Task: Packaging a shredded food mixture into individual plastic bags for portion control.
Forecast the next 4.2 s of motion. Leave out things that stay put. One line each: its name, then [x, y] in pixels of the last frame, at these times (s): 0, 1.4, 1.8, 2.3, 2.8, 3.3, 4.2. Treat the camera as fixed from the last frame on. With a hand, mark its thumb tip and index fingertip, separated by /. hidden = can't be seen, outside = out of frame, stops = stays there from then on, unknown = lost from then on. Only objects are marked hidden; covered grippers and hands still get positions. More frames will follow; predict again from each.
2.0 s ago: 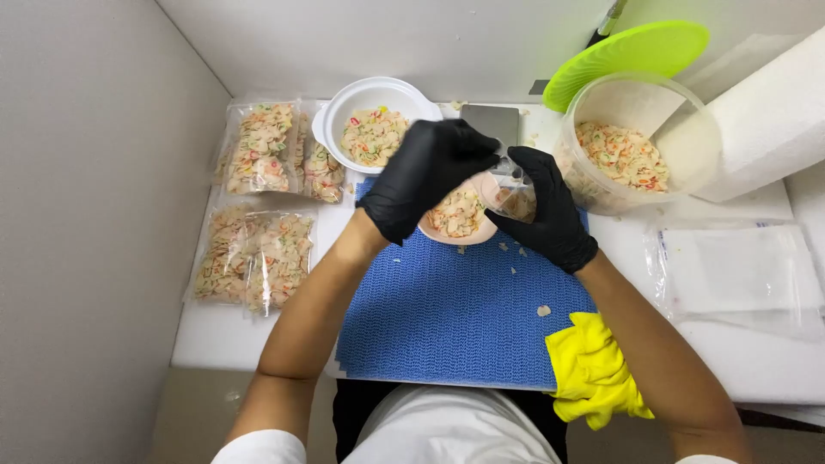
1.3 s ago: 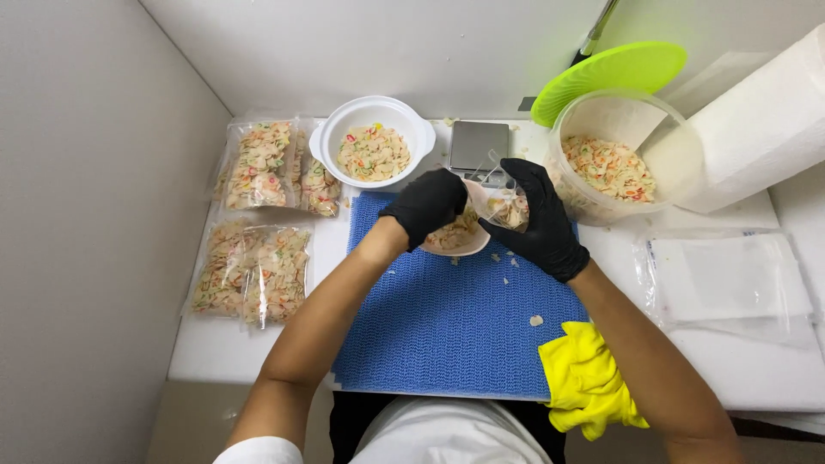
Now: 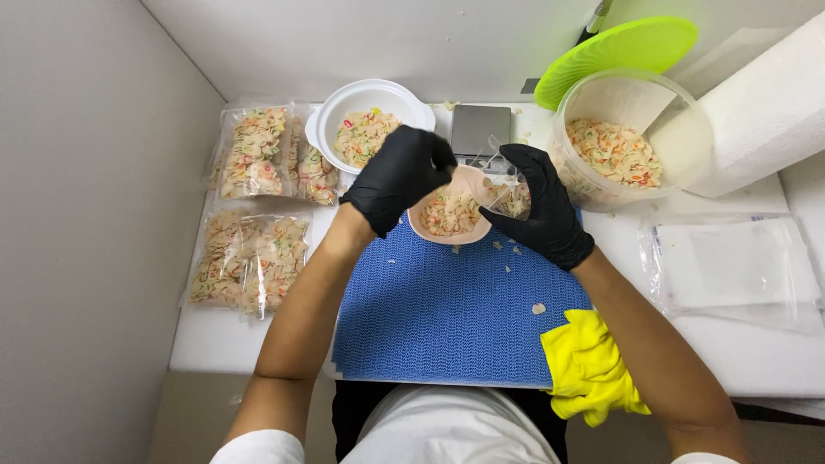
left hand: [454, 175]/[452, 165] [453, 185]/[455, 181] [480, 177]/[485, 155] [453, 198]/[459, 188] [456, 213]/[457, 192] [469, 213]/[470, 179] [470, 201]/[466, 181]
right hand: [476, 215]/[505, 147] [473, 215]/[499, 150] [475, 197]/[506, 141] [479, 213]/[505, 147] [482, 208]/[504, 144] [480, 209]/[500, 144] [473, 214]/[488, 150]

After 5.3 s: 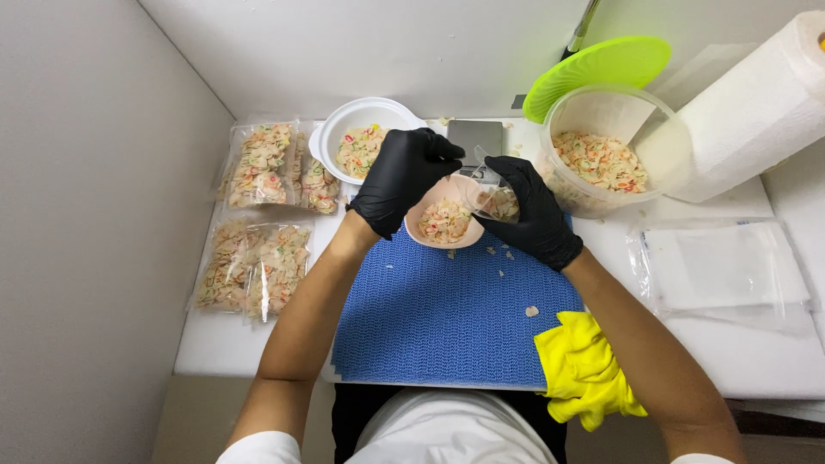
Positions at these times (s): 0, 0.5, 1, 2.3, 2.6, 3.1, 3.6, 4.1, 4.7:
left hand: [457, 168]/[459, 157] [469, 148]/[465, 122] [461, 214]/[458, 199] [443, 172]/[445, 166] [462, 163]/[465, 132] [457, 215]/[459, 206] [491, 175]/[499, 159] [462, 228]/[462, 206] [461, 177]/[464, 164]
right hand: [471, 217]/[485, 159] [477, 213]/[495, 154] [477, 212]/[497, 154] [475, 209]/[496, 152] [479, 210]/[501, 151] [478, 212]/[499, 152] [479, 210]/[502, 151] [474, 214]/[498, 151] [473, 211]/[492, 153]

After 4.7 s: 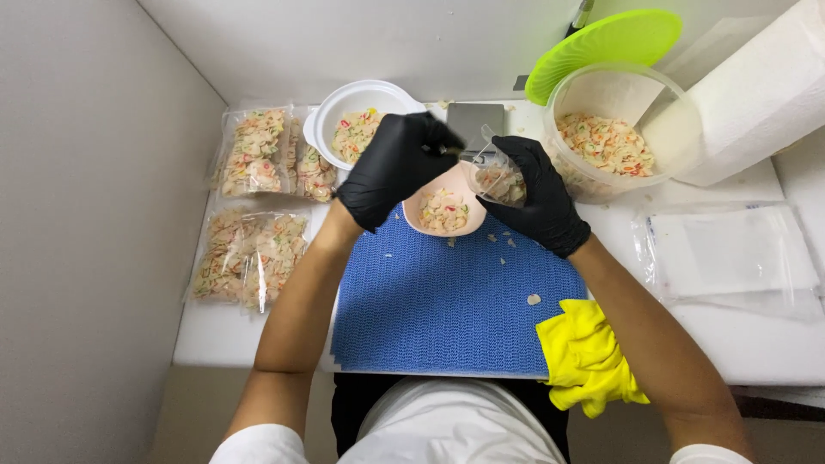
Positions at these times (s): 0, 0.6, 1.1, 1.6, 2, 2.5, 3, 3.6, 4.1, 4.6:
left hand: [460, 163]/[463, 149] [454, 215]/[454, 201] [472, 155]/[471, 144] [447, 196]/[455, 179] [449, 181]/[455, 177] [456, 141]/[462, 119] [458, 211]/[458, 199] [460, 211]/[455, 199] [472, 158]/[482, 132] [461, 216]/[457, 193]

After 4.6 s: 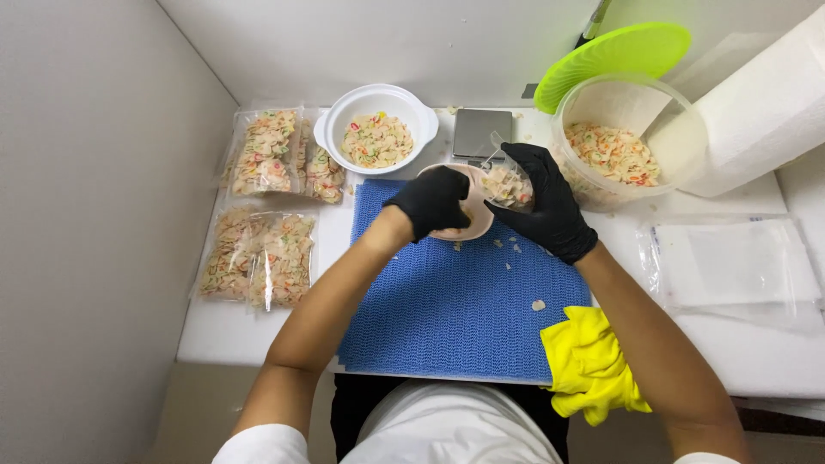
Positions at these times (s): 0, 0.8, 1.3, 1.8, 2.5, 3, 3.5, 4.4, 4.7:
left hand: [467, 220]/[464, 198] [473, 166]/[479, 153] [464, 207]/[462, 183] [468, 215]/[468, 188] [458, 215]/[455, 206] [460, 158]/[470, 150] [448, 182]/[452, 175] [451, 218]/[458, 206] [441, 169]/[450, 166]

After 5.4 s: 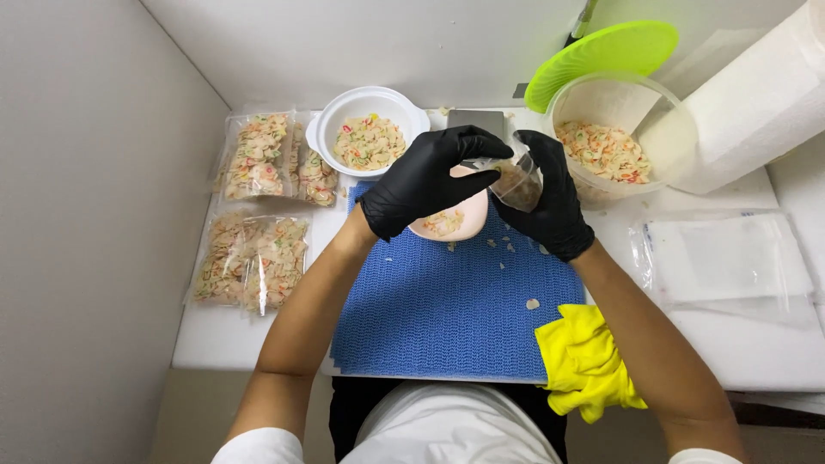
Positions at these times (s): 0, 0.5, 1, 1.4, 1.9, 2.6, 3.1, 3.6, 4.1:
pink plastic bowl: [449, 206] [449, 206] [449, 206] [449, 206] [450, 204] [454, 200] [442, 190] [428, 102] [511, 96]
clear plastic zip bag of shredded food: [514, 180] [557, 176] [545, 204] [527, 193] [534, 193] [505, 194] [507, 192] [493, 196] [494, 197]
left hand: [500, 173]/[509, 154] [488, 156]/[490, 108] [438, 175]/[420, 130] [427, 189]/[409, 159] [419, 199]/[406, 205] [429, 188]/[425, 181] [382, 163]/[425, 161] [364, 76]/[404, 49] [519, 61]/[517, 38]
right hand: [477, 182]/[528, 129] [536, 169]/[605, 102] [543, 175]/[589, 141] [506, 185]/[530, 152] [518, 188]/[568, 126] [478, 202]/[516, 142] [480, 204]/[515, 143] [462, 208]/[521, 141] [465, 206]/[526, 142]

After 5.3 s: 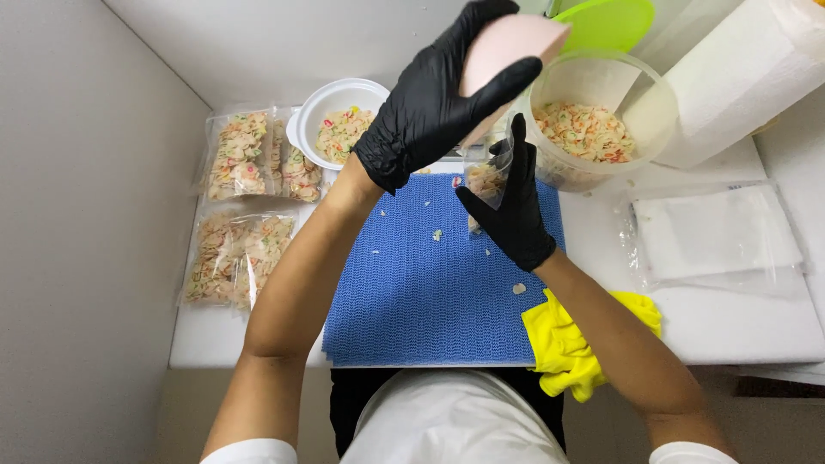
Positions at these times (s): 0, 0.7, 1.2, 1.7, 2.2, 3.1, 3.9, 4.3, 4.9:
pink plastic bowl: [505, 67] [415, 85] [448, 200] [434, 201] stops
clear plastic zip bag of shredded food: [486, 178] [500, 182] [543, 179] [521, 178] [526, 183] [414, 300] [406, 324] [429, 317] [449, 360]
left hand: [527, 67]/[515, 16] [368, 99]/[353, 53] [423, 174]/[435, 162] [395, 177]/[394, 156] [402, 170]/[396, 150] [400, 295]/[405, 281] [429, 361]/[422, 307] [435, 377]/[431, 330] [362, 369]/[350, 289]
right hand: [456, 188]/[520, 121] [467, 184]/[544, 109] [531, 159]/[606, 111] [553, 144]/[561, 117] [567, 134]/[580, 148] [461, 285]/[460, 272] [419, 298]/[427, 292] [457, 291]/[467, 284] [482, 350]/[489, 344]

